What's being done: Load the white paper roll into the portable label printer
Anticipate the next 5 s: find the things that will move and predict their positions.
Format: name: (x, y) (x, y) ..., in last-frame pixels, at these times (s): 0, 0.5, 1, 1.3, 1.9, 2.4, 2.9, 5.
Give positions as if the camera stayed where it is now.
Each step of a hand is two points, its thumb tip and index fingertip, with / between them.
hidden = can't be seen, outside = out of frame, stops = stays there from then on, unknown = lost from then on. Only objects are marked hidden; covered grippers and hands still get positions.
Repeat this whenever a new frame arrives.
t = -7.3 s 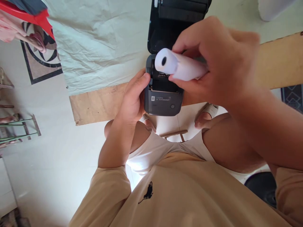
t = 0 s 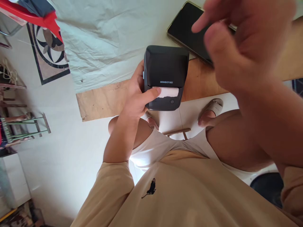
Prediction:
white paper roll: (168, 92) (164, 93) (164, 92) (164, 92) (165, 89) (160, 89) (165, 72) hidden
left hand: (160, 88)/(158, 70) (158, 68)/(160, 67) (156, 65)/(160, 67) (156, 70)/(162, 68) (140, 53)/(156, 38) unknown

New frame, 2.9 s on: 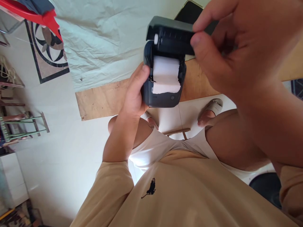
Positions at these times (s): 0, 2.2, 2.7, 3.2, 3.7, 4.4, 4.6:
dark portable label printer: (164, 74) (167, 78) stops
white paper roll: (166, 71) hidden hidden hidden (199, 32) (165, 75) (169, 77)
left hand: (143, 52)/(162, 62) (141, 61)/(163, 71) (147, 63)/(164, 70) (146, 60)/(162, 74) (143, 62)/(164, 69) (160, 86)/(159, 56) (161, 85)/(159, 55)

